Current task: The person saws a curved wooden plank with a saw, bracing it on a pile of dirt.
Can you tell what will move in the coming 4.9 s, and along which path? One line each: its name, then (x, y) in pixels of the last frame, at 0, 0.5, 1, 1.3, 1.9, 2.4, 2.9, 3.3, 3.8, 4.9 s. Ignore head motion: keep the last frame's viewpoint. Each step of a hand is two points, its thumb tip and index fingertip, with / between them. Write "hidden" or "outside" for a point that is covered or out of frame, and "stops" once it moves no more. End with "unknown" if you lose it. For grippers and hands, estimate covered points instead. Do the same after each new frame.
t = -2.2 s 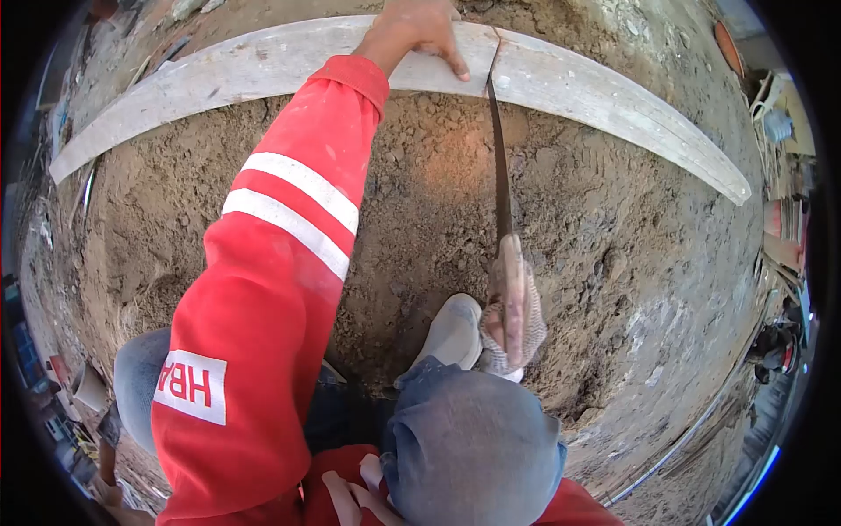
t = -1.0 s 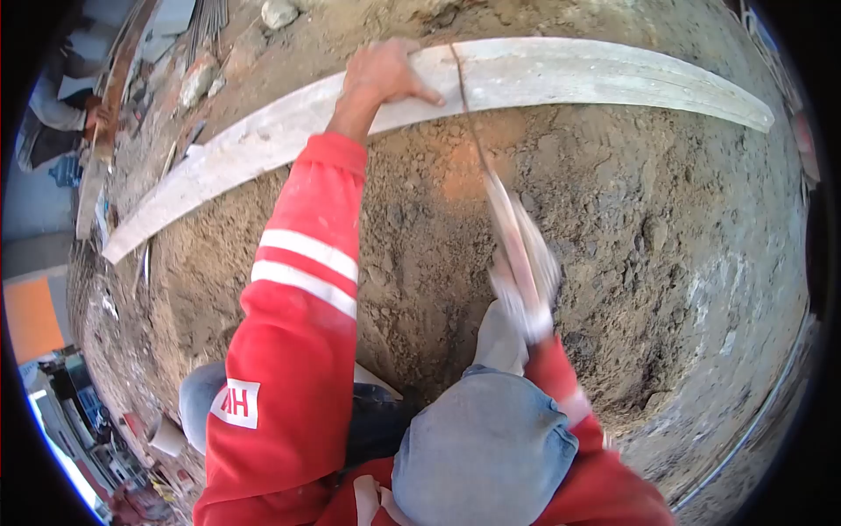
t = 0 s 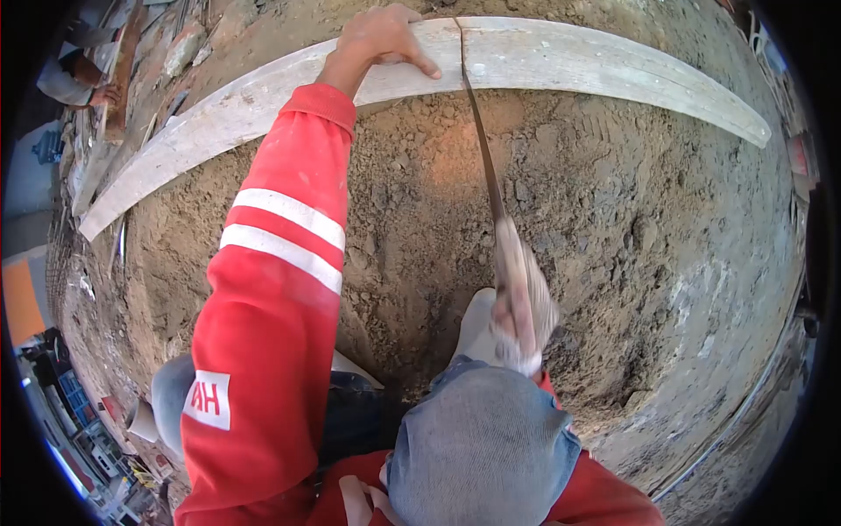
hand saw with wooden handle: (495, 204) (498, 216) (495, 215) (467, 53) (467, 65) (467, 49) (466, 46) (477, 103) (478, 135) (467, 80)
long pale wooden plank: (392, 63) (393, 61) (387, 61) (384, 63) (339, 75) (329, 79) (383, 68) (391, 60) stops
left hand: (430, 76)/(416, 30) (430, 72)/(417, 25) (427, 75)/(420, 29) (431, 78)/(416, 26) (435, 84)/(414, 36) (433, 89)/(414, 46) (433, 81)/(417, 33) (430, 76)/(417, 34) (430, 72)/(415, 35) (432, 71)/(402, 44)
right hand: (494, 283)/(506, 225) (492, 289)/(508, 235) (496, 301)/(510, 245) (462, 132)/(482, 80) (477, 150)/(485, 103) (480, 143)/(490, 101) (464, 128)/(480, 83) (478, 191)/(494, 150) (483, 224)/(496, 168) (469, 180)/(484, 126)

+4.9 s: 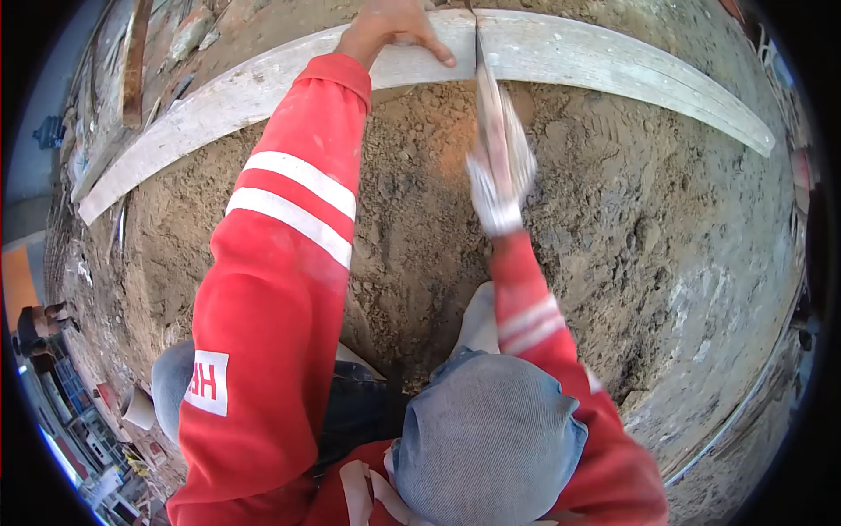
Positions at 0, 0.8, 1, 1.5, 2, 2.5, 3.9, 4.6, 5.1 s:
hand saw with wooden handle: (482, 72) (504, 183) (486, 73) (498, 152) (501, 193) (502, 202) (493, 101) (505, 217) (515, 215)
left hand: (446, 62)/(416, 34) (444, 64)/(427, 31) (445, 63)/(432, 17) (444, 66)/(430, 26) (450, 67)/(436, 26) (447, 63)/(421, 21) (445, 61)/(429, 26) (446, 62)/(439, 26) (444, 65)/(429, 14)
right hand: (480, 172)/(498, 119) (501, 251)/(521, 210) (482, 158)/(506, 113) (495, 233)/(515, 181) (500, 252)/(514, 209) (497, 269)/(512, 221) (488, 183)/(511, 137) (501, 290)/(517, 241) (508, 288)/(524, 228)

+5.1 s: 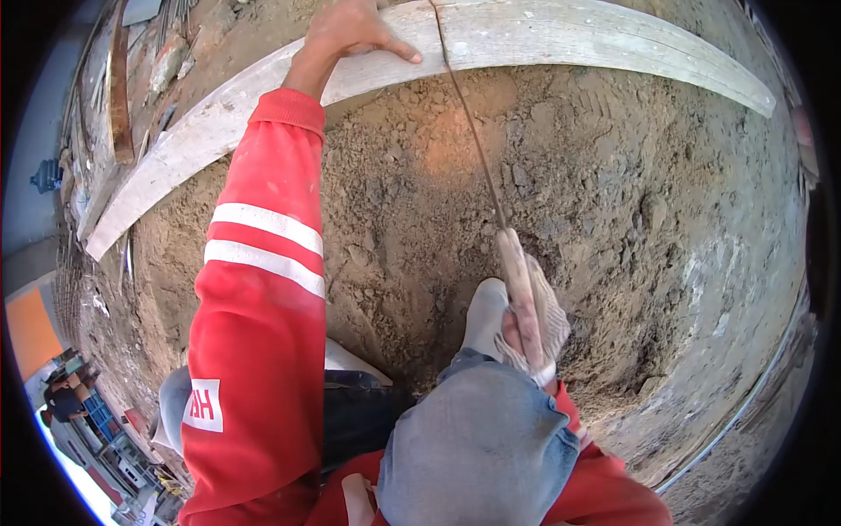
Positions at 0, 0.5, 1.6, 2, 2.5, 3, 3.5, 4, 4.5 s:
hand saw with wooden handle: (498, 213) (495, 196) (483, 156) (491, 201) (479, 180) (486, 179) (488, 196) stops
long pale wooden plank: (374, 50) (367, 55) (372, 50) (371, 47) (366, 52) (360, 59) (366, 53) (369, 54) (372, 48)
right hand: (499, 291)/(508, 227) (497, 277)/(508, 223) (486, 227)/(492, 172) (492, 278)/(505, 215) (485, 268)/(497, 205) (494, 272)/(506, 221) (499, 266)/(507, 218) (495, 264)/(501, 213) (495, 283)/(505, 223)

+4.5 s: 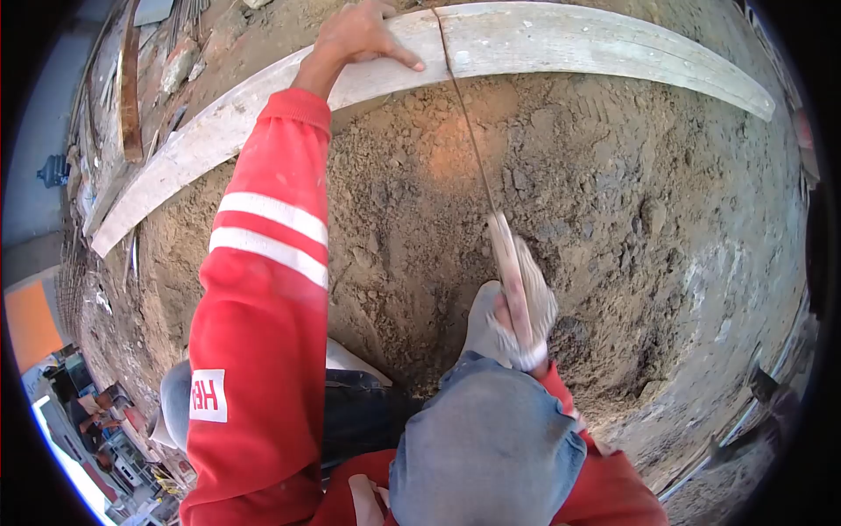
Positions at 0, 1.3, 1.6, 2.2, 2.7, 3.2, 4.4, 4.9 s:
hand saw with wooden handle: (490, 201) (445, 64) (549, 288) (654, 66) (639, 107) (577, 156) (554, 80) (604, 117)
long pale wooden plank: (378, 55) (372, 66) (365, 63) (358, 78) (382, 127) (382, 124) (388, 110) (365, 99)
left hand: (415, 68)/(401, 25) (419, 74)/(395, 21) (414, 62)/(386, 31) (419, 84)/(389, 44) (421, 145)/(414, 115) (417, 83)/(379, 70) (382, 148)/(387, 94) (393, 122)/(365, 78)
right hand: (494, 282)/(505, 224) (454, 148)/(466, 91) (520, 300)/(533, 259) (609, 258)/(640, 213) (615, 212)/(644, 181) (564, 232)/(591, 200) (458, 149)/(474, 101) (532, 194)/(602, 144)

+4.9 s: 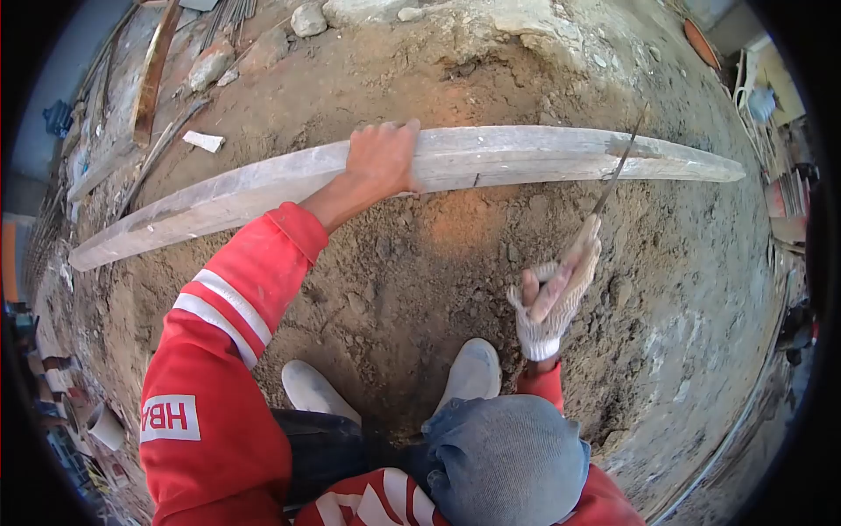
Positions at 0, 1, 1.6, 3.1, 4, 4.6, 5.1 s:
hand saw with wooden handle: (598, 210) (508, 202) (486, 198) (486, 192) (488, 216) (498, 222) (496, 236)
left hand: (421, 187)/(405, 141) (460, 108)/(426, 115) (462, 113)/(423, 117) (461, 114)/(421, 114) (446, 166)/(417, 130) (451, 183)/(418, 132) (441, 177)/(413, 140)
right hand: (534, 265)/(593, 231) (498, 281)/(518, 247) (483, 278)/(507, 237) (496, 275)/(509, 234) (482, 303)/(497, 259) (510, 302)/(507, 272) (497, 313)/(514, 283)

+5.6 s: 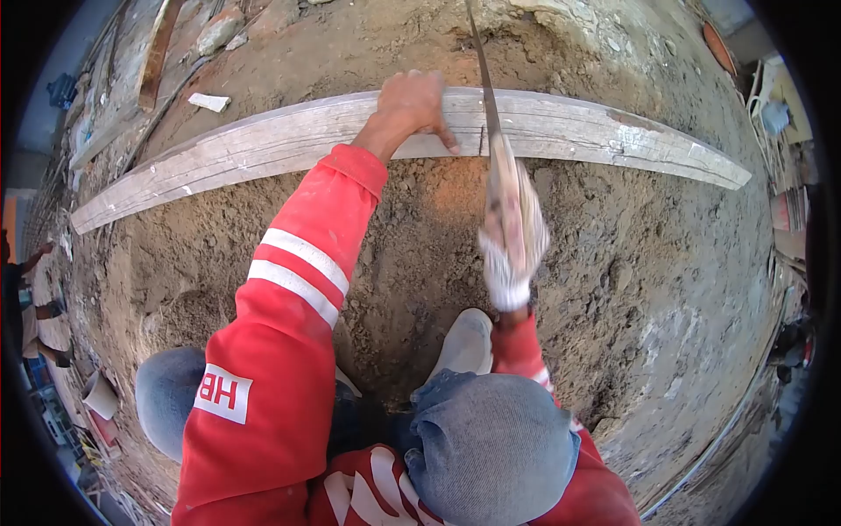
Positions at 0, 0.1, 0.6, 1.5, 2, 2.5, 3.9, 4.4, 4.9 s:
hand saw with wooden handle: (495, 131) (501, 198) (491, 109) (510, 226) (500, 226) (498, 227) (490, 93) (497, 244) (515, 221)
left hand: (430, 124)/(430, 103) (437, 123)/(433, 99) (449, 147)/(425, 105) (452, 155)/(432, 102) (450, 154)/(433, 104) (449, 154)/(434, 104) (447, 130)/(435, 98) (445, 135)/(433, 103) (450, 147)/(431, 101)
right hand: (487, 216)/(508, 182) (494, 277)/(516, 247) (478, 187)/(501, 146) (494, 303)/(513, 274) (490, 305)/(504, 278) (491, 299)/(511, 264) (478, 165)/(500, 129) (476, 325)/(497, 297) (493, 291)/(510, 253)

